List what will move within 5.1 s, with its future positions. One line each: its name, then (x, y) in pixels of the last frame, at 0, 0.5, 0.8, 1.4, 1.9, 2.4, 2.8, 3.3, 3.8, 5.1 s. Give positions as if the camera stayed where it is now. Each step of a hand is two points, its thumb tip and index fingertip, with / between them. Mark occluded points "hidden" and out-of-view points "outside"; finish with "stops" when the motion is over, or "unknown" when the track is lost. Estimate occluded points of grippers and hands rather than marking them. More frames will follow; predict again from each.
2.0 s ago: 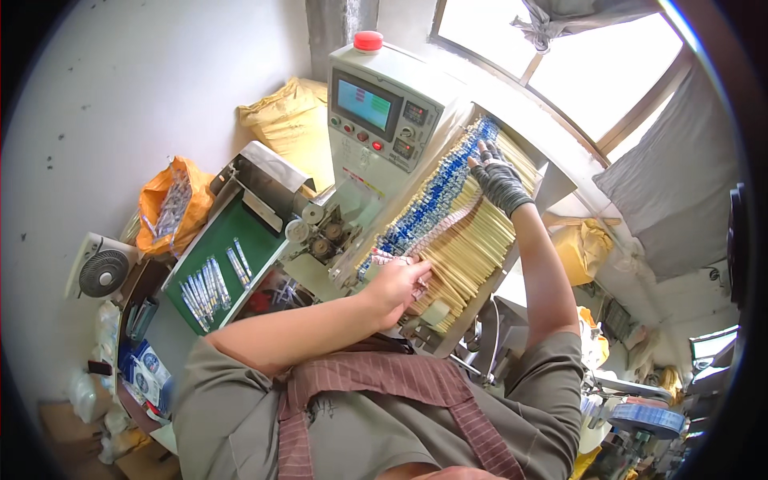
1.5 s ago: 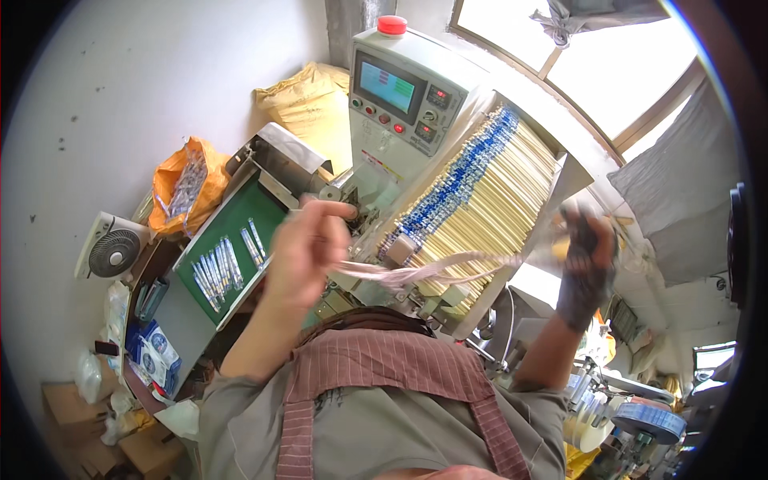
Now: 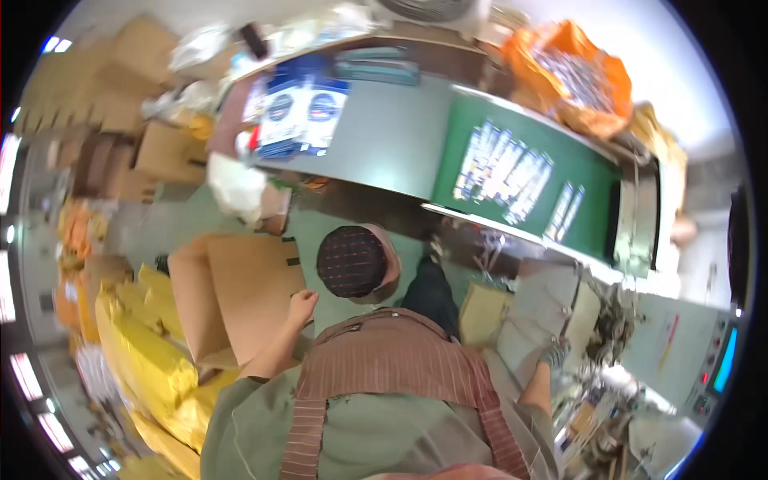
bunch of wrapped chopsticks: (506, 172) (498, 171) (455, 163) (288, 150) (233, 107) (235, 105) hidden hidden hidden hidden
stack of filled blue-and-white bags: (323, 113) (323, 113) (323, 113) (323, 113) (323, 113) (346, 114) (351, 101) stops
left hand: (308, 294)/(306, 294) (460, 162)/(443, 147) (464, 159)/(442, 156) (293, 143)/(294, 147) (259, 100)/(250, 90) (336, 152)/(345, 126) (371, 144)/(361, 119) (414, 207)/(425, 178) (418, 208)/(418, 175) (460, 227)/(465, 222)
right hand: (545, 332)/(547, 334) (539, 205)/(554, 214) (449, 184)/(454, 175) (306, 187)/(311, 173) (310, 181)/(322, 169) (389, 185)/(413, 183) (629, 314)/(639, 318) unknown

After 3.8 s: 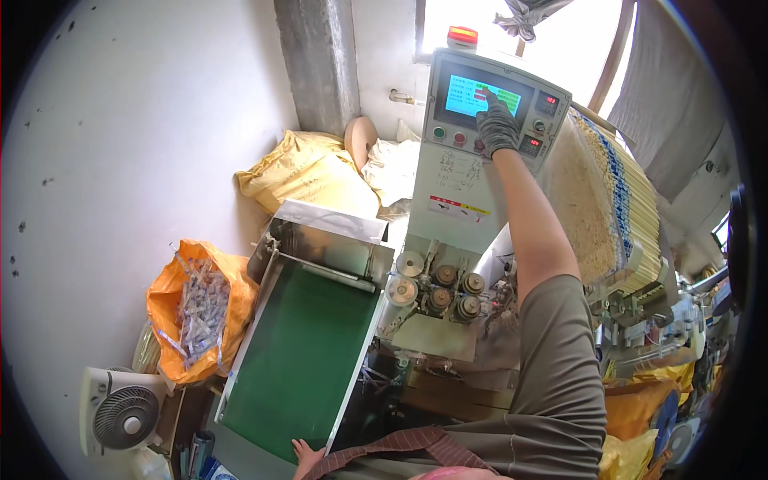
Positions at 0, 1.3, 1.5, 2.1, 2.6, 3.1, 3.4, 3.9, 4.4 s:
left hand: (327, 448)/(297, 438) (342, 433)/(340, 423) (332, 435)/(333, 427) (331, 436)/(338, 432) (335, 433)/(340, 434) (335, 437)/(337, 432) (335, 438)/(336, 433) (335, 435)/(339, 434) (325, 433)/(333, 433)
right hand: (482, 113)/(485, 89) (509, 386)/(526, 372) (504, 389)/(526, 372) (493, 396)/(517, 372) stops

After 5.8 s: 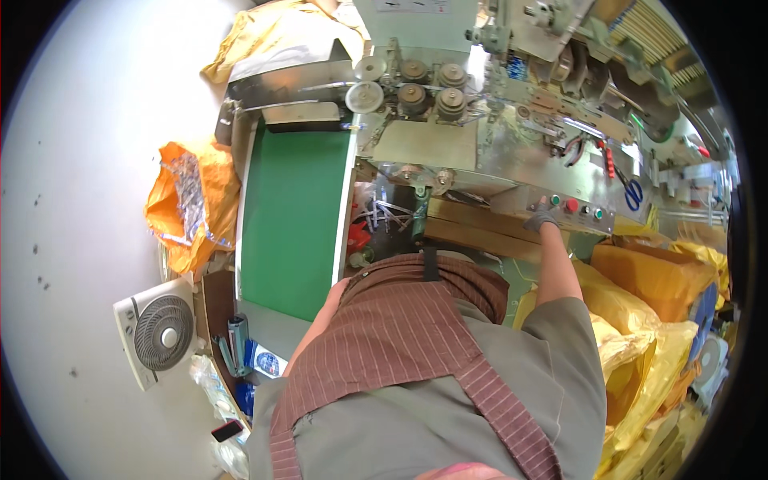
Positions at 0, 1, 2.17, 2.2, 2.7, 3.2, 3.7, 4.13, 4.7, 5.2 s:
left hand: (347, 281)/(354, 277) (351, 265)/(348, 260) (316, 263)/(306, 243) (317, 273)/(307, 252) (338, 368)/(328, 353) (340, 364)/(334, 353) (327, 342)/(317, 332) (328, 338)/(315, 336) (349, 350)/(350, 352) (356, 381)/(356, 383)
right hand: (519, 228)/(543, 196) (522, 227)/(547, 196) (445, 304)/(450, 294) (439, 311)/(445, 301) (399, 343)/(411, 336) (373, 313)/(375, 312) (368, 304)/(368, 300) (362, 335)/(353, 327) (343, 332)/(343, 321) (363, 348)/(367, 342)

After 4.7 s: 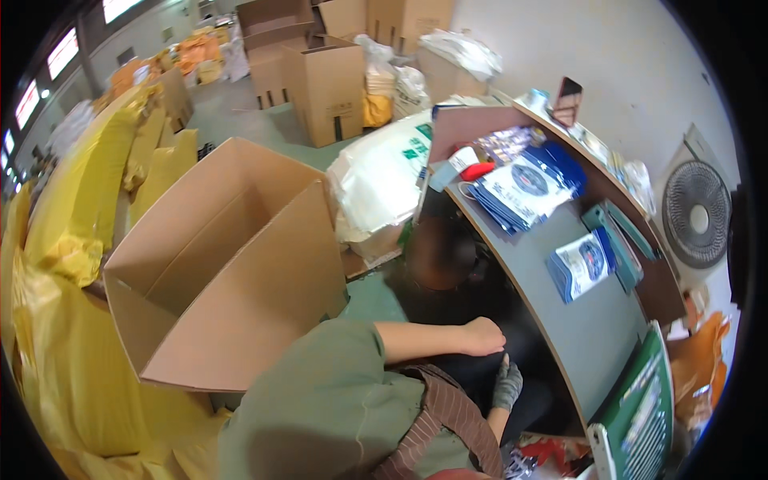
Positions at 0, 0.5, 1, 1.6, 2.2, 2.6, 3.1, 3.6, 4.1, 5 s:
bunch of wrapped chopsticks: (642, 422) (642, 422) (642, 422) (601, 431) (593, 376) (582, 361) (580, 358) (596, 332) (611, 343) (542, 346)
wrapped pair of chopsticks: hidden hidden hidden hidden hidden (510, 137) (584, 293) hidden hidden hidden
left hand: (498, 354)/(489, 347) (494, 351)/(488, 346) (651, 231)/(658, 203) (672, 274)/(678, 279) (554, 333)/(551, 350) (506, 144)/(505, 141) (575, 287)/(571, 288) (625, 330)/(617, 310) (596, 357)/(610, 346) (488, 206)/(488, 202)
right hand: (508, 359)/(509, 365) (490, 382)/(488, 390) (569, 468)/(563, 472) outside (595, 380)/(614, 385) (600, 352)/(614, 362) (609, 354)/(616, 362) (612, 315)/(612, 317) (623, 319)/(648, 319) (580, 299)/(573, 307)

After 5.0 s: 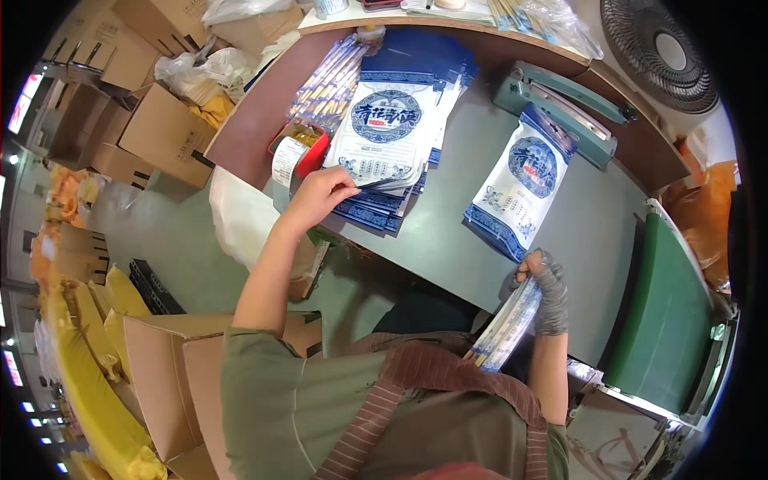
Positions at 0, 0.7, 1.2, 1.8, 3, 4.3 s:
bunch of wrapped chopsticks: (506, 324) (514, 337) (525, 342) (542, 356) (532, 381) hidden
blue-and-white printed bag: (383, 130) (386, 116) (383, 121) (445, 188) (545, 287) (638, 168)
left hand: (353, 192)/(350, 187) (371, 197)/(381, 180) (371, 172)/(357, 170) (507, 229)/(483, 225) (492, 362)/(508, 357) (669, 91)/(671, 90)
right hand: (533, 257)/(528, 266) (537, 267)/(531, 276) (541, 269)/(536, 277) (548, 282)/(543, 290) (493, 379)/(501, 356) (715, 187)/(706, 179)

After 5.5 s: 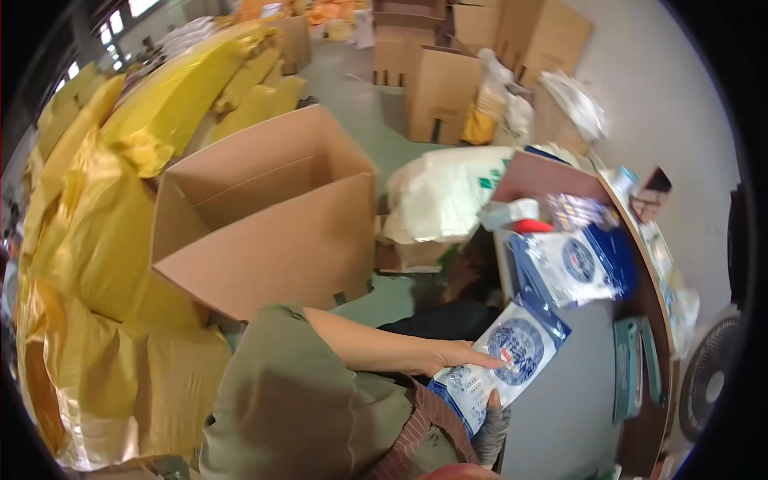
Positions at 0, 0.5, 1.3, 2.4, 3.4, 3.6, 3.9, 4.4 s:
stack of filled blue-and-white bags: (502, 364) (277, 146) (252, 284) hidden hidden hidden hidden hidden
bunch of wrapped chopsticks: hidden hidden hidden hidden (571, 427) (573, 417) (603, 396) (596, 423)
left hand: (499, 364)/(505, 365) (280, 148)/(291, 150) (242, 290)/(243, 296) (543, 454)/(561, 435) (574, 400)/(578, 375) (587, 388)/(573, 377) (596, 419)/(601, 386) (562, 434)/(581, 429)
right hand: (498, 393)/(494, 378) (333, 213)/(346, 193) (352, 227)/(345, 214) outside (546, 475)/outside (568, 443)/(571, 457) (599, 398)/(599, 395) (592, 407)/(617, 418)

